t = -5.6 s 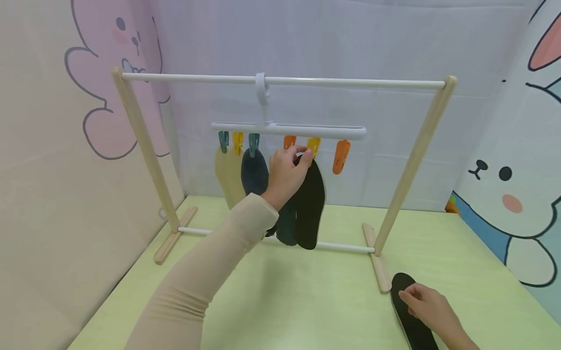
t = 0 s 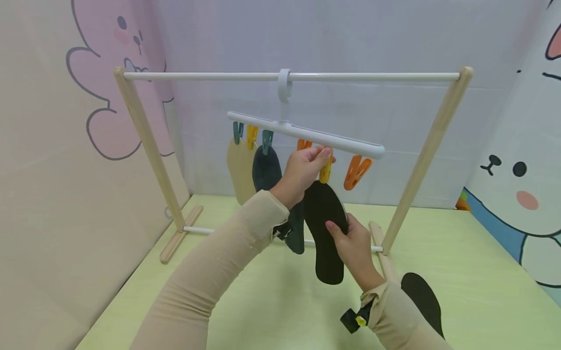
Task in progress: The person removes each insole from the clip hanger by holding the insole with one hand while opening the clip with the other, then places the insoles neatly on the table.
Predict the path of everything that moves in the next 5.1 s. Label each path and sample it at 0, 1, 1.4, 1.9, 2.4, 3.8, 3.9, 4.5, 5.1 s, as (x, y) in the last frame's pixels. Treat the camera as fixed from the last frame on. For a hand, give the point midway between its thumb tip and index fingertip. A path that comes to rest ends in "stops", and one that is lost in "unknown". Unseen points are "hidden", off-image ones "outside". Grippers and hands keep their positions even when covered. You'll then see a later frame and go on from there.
black insole: (327, 230) (330, 234) (337, 237) (343, 242) (343, 247) (348, 251) (350, 250) (359, 256) (363, 261)
right hand: (328, 225) (331, 227) (339, 232) (344, 235) (343, 237) (356, 249) (358, 248) (370, 246) (373, 247)

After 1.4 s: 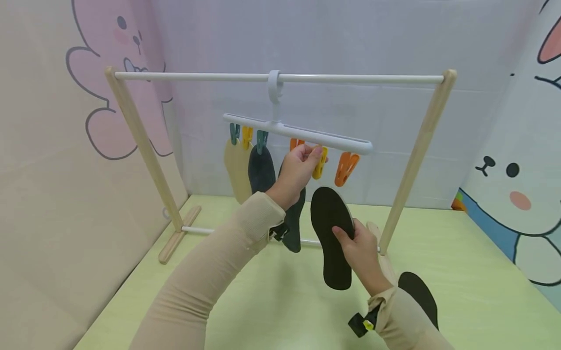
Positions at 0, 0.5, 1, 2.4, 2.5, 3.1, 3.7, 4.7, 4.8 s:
black insole: (333, 236) (339, 241) (339, 246) (343, 249) (345, 248) (355, 254) (359, 260) (366, 263) (368, 265)
right hand: (335, 231) (340, 234) (339, 236) (351, 248) (353, 247) (366, 245) (369, 245) (375, 249) (378, 250)

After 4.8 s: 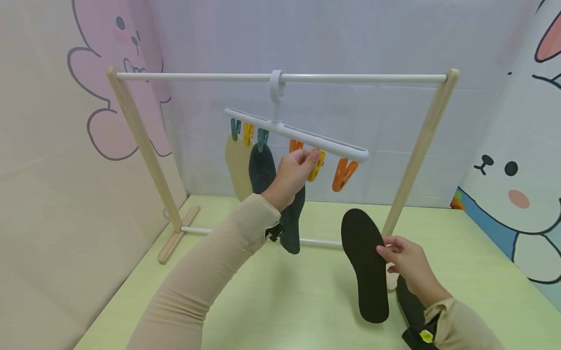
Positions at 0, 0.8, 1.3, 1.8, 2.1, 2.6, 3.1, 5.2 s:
black insole: (366, 263) (371, 272) (372, 284) (382, 290) (386, 296) (398, 297) (413, 304) (417, 312)
left hand: (319, 157) (318, 158) (317, 158) (319, 160) (320, 159) (319, 160) (320, 159) (314, 145)
right hand: (376, 249) (382, 255) (381, 263) (390, 270) (392, 276) (406, 282) (422, 294) unknown

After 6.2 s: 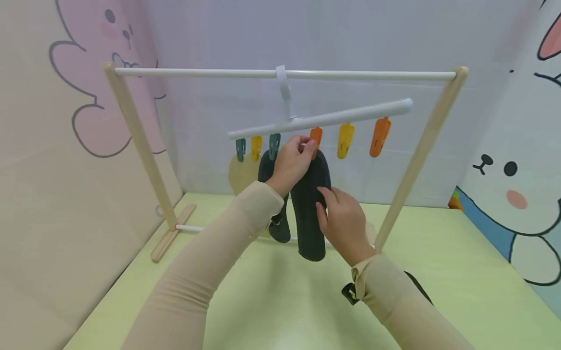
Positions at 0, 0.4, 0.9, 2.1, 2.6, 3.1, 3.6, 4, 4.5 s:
navy insole: (309, 204) (306, 209) (300, 218) (302, 219) (300, 220) (304, 221) (306, 223) (310, 227) (315, 232)
white clip hanger with colored pegs: (313, 122) (310, 123) (309, 126) (303, 130) (302, 129) (302, 129) (300, 130) stops
right hand: (317, 196) (314, 185) (312, 195) (317, 200) (316, 200) (317, 199) (319, 203) stops

